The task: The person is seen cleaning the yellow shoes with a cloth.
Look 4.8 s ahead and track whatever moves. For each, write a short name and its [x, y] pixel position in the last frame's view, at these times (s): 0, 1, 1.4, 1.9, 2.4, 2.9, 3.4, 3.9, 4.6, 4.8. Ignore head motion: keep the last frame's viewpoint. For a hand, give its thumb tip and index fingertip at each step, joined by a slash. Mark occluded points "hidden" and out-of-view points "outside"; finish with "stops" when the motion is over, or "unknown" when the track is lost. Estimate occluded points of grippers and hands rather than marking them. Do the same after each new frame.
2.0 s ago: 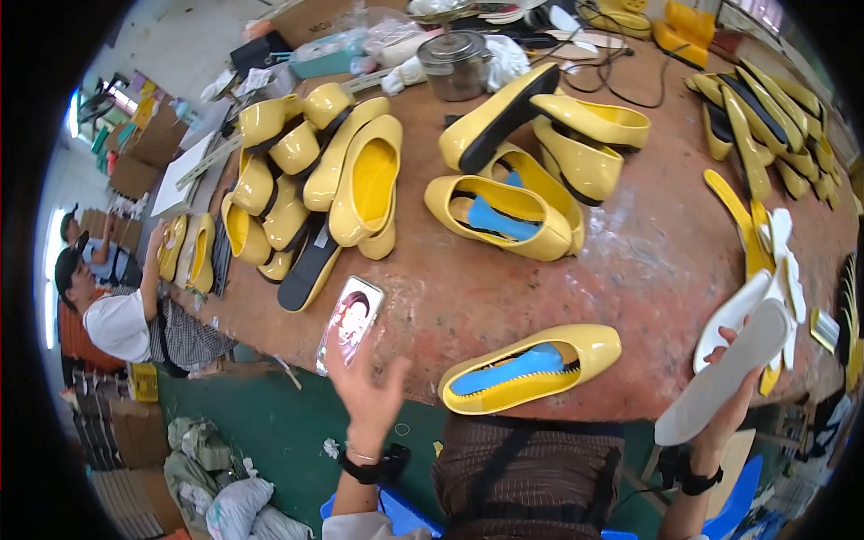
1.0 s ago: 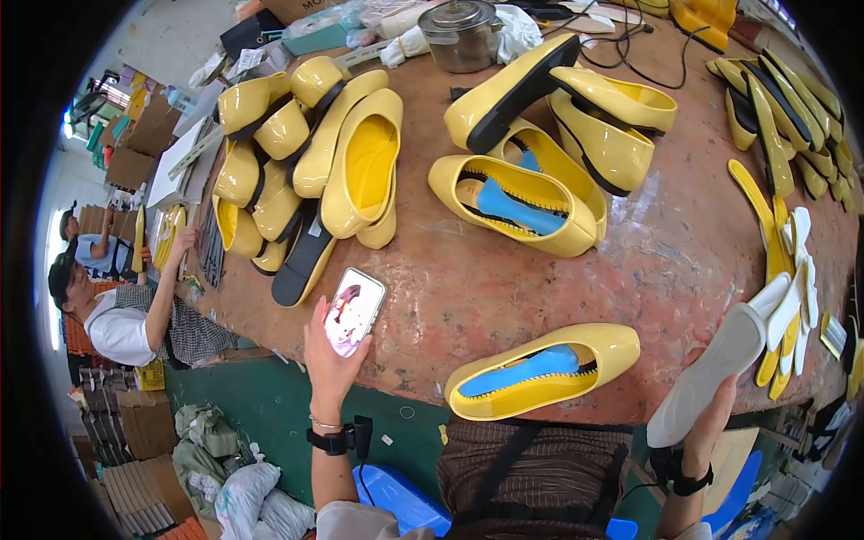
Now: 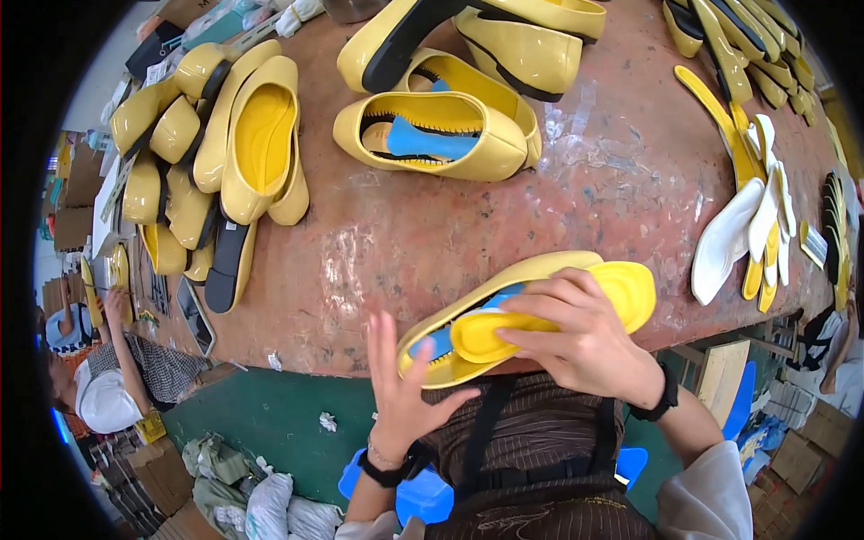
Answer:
yellow flat shoe: [493, 308] [499, 313] [500, 315] [541, 304] [537, 294] [540, 289] [537, 283] [522, 288] [140, 123] [140, 123]
yellow and white insole: [553, 313] [512, 327] [507, 319] [543, 310] [528, 307] [537, 303] [530, 306] [516, 315] hidden hidden
left hand: [475, 391]/[440, 338] [462, 401]/[364, 323] [424, 357]/[413, 338] [532, 395]/[529, 354] [546, 391]/[537, 359] [537, 393]/[538, 350] [544, 391]/[540, 357] [526, 393]/[528, 360] [334, 157]/[300, 131] [537, 161]/[483, 160]
right hand: [532, 353]/[511, 334] [446, 376]/[415, 361] [477, 363]/[460, 347] [555, 245]/[562, 206] [543, 293]/[534, 244] [543, 359]/[549, 302] [534, 286]/[539, 259] [541, 273]/[542, 259] [714, 233]/[738, 215] [710, 256]/[702, 231]

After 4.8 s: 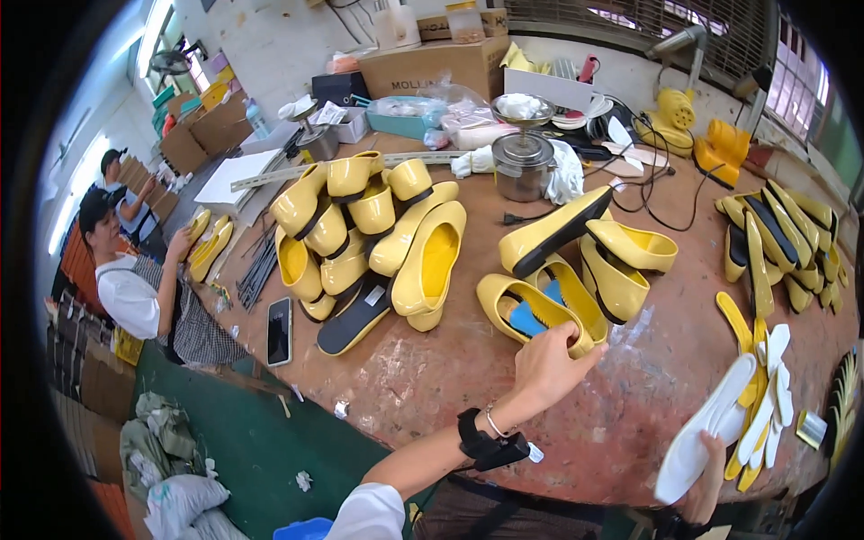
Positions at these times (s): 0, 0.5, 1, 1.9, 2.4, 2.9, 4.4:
yellow flat shoe: [533, 315] [530, 451] [521, 455] [524, 459] [550, 446] [565, 444] [572, 451]
yellow and white insole: [706, 428] [698, 453] [546, 453] [537, 453] [559, 447] [560, 451] [561, 474]
left hand: [604, 352]/[572, 341] [463, 475]/[455, 471] [482, 483]/[444, 412] [479, 459]/[480, 428] [519, 498]/[512, 470] [541, 517]/[545, 485] [567, 464]/[563, 413]
right hand: [701, 438]/[702, 420] [720, 448]/[709, 421] [495, 468]/[488, 450] [472, 474]/[461, 454] [600, 415]/[613, 394] [569, 450]/[579, 423] [572, 429]/[578, 414]

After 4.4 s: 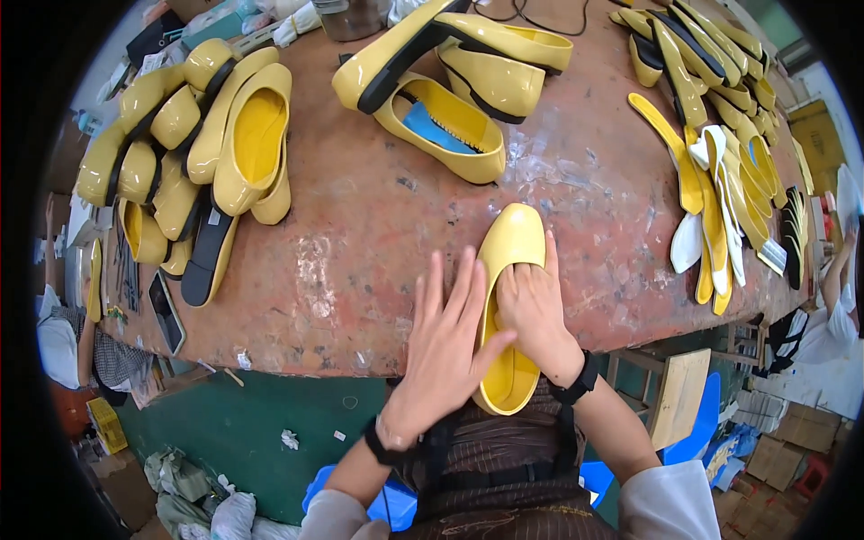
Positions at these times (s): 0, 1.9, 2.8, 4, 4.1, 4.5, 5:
yellow flat shoe: [512, 308] [127, 111] [134, 129] stops
yellow and white insole: [509, 344] [118, 129] [126, 102] hidden hidden hidden hidden
yellow flat shoe: [506, 42] [506, 42] [474, 311] [458, 309] [456, 309] [453, 317] [515, 337]
yellow and white insole: hidden [706, 212] [698, 273] [473, 327] [473, 320] [465, 323] [522, 338]
left hand: [511, 332]/[480, 266] [103, 132]/[86, 121] [401, 388]/[392, 385] [429, 401]/[348, 310] [418, 393]/[372, 316] [388, 353]/[375, 336] [486, 417]/[472, 364]
right hand: [502, 282]/[503, 262] [688, 209]/[706, 194] [725, 264]/[686, 235] [409, 373]/[384, 351] [406, 373]/[374, 356] [431, 363]/[409, 350] [556, 285]/[574, 243]

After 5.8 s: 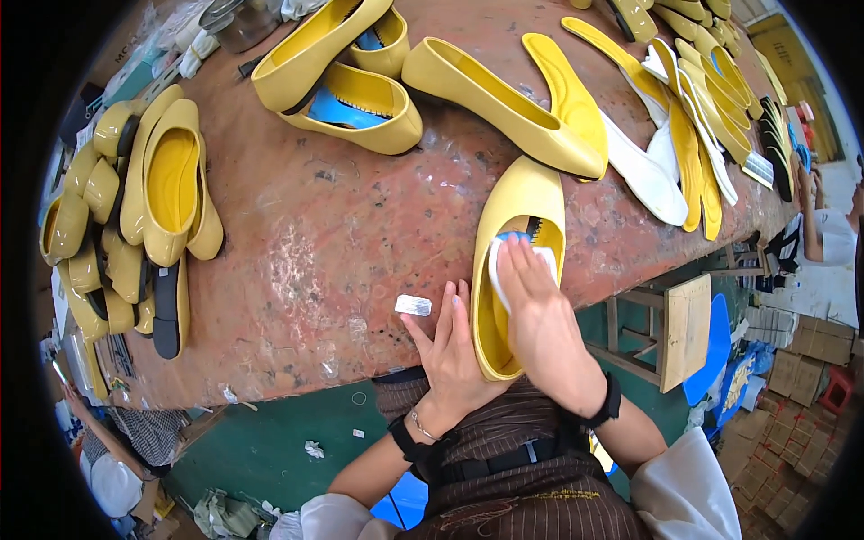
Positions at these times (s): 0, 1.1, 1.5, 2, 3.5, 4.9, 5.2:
yellow flat shoe: [517, 267] [526, 264] [519, 268] [517, 269] [478, 245] [526, 350] [494, 334]
yellow and white insole: [510, 297] [515, 290] [509, 298] [508, 300] [503, 264] hidden hidden
left hand: [527, 353]/[455, 294] [523, 344]/[456, 292] [525, 346]/[453, 291] [524, 350]/[455, 289] [512, 335]/[456, 269] [590, 422]/[514, 352] [543, 426]/[476, 329]
right hand: [512, 296]/[507, 244] [520, 312]/[507, 248] [518, 270]/[521, 220] [511, 253]/[510, 230] [600, 294]/[591, 271] [510, 377]/[506, 345] [511, 365]/[517, 356]

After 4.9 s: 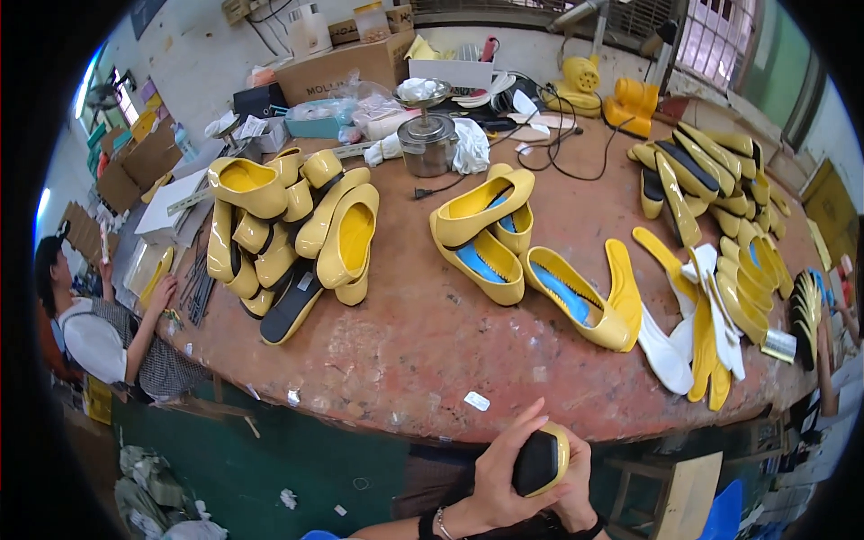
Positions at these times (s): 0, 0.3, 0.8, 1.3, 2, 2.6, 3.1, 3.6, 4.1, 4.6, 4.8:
yellow flat shoe: [541, 462] [517, 451] [515, 428] [531, 403] [540, 381] [534, 374] [528, 373] [533, 370] [517, 385] [512, 388] [506, 390]
yellow and white insole: hidden hidden [516, 451] [517, 447] [507, 442] [506, 432] [507, 426] [511, 415] [503, 430] [507, 430] [507, 438]
left hand: [573, 485]/[541, 417] [544, 468]/[522, 405] [483, 387]/[505, 385] [491, 392]/[507, 380] [504, 336]/[533, 354] [509, 405]/[488, 377] [495, 397]/[483, 382] [516, 453]/[473, 382] [518, 481]/[482, 410] stops
right hand: [529, 452]/[533, 431] [532, 446]/[537, 443] [528, 445]/[532, 449] [513, 434]/[514, 428] [534, 428]/[527, 420] [519, 417]/[541, 382] [519, 396]/[545, 383] [522, 398]/[529, 363] [509, 404]/[510, 371] [506, 419]/[519, 386] [502, 411]/[522, 375]

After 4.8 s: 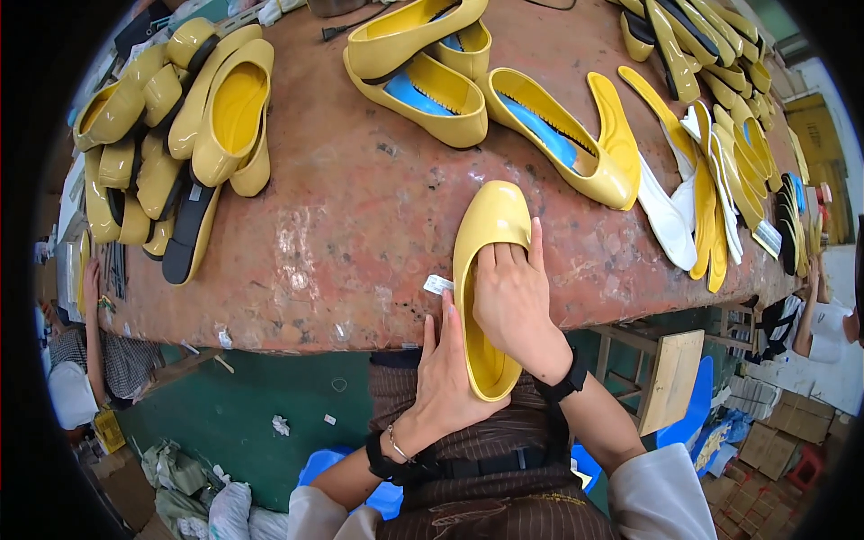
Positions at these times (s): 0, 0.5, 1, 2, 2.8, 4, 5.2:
yellow flat shoe: [490, 289] [497, 289] [492, 285] [160, 35] [131, 62] stops
yellow flat shoe: [559, 138] [559, 138] [559, 138] [559, 138] [559, 138] [558, 256] [459, 315]
yellow and white insole: [616, 132] [616, 132] [616, 132] [663, 149] [674, 193] [713, 324] [472, 323]
left hand: [508, 386]/[452, 300] [503, 385]/[451, 302] [497, 387]/[452, 302] [181, 56]/[159, 39] [587, 207]/[587, 177] [551, 313]/[577, 297] [440, 386]/[355, 300]
right hand: [474, 295]/[493, 243] [472, 280]/[483, 246] [467, 279]/[472, 269] [647, 159]/[672, 141] [683, 234]/[692, 170] [736, 324]/[718, 285] [417, 366]/[397, 346]

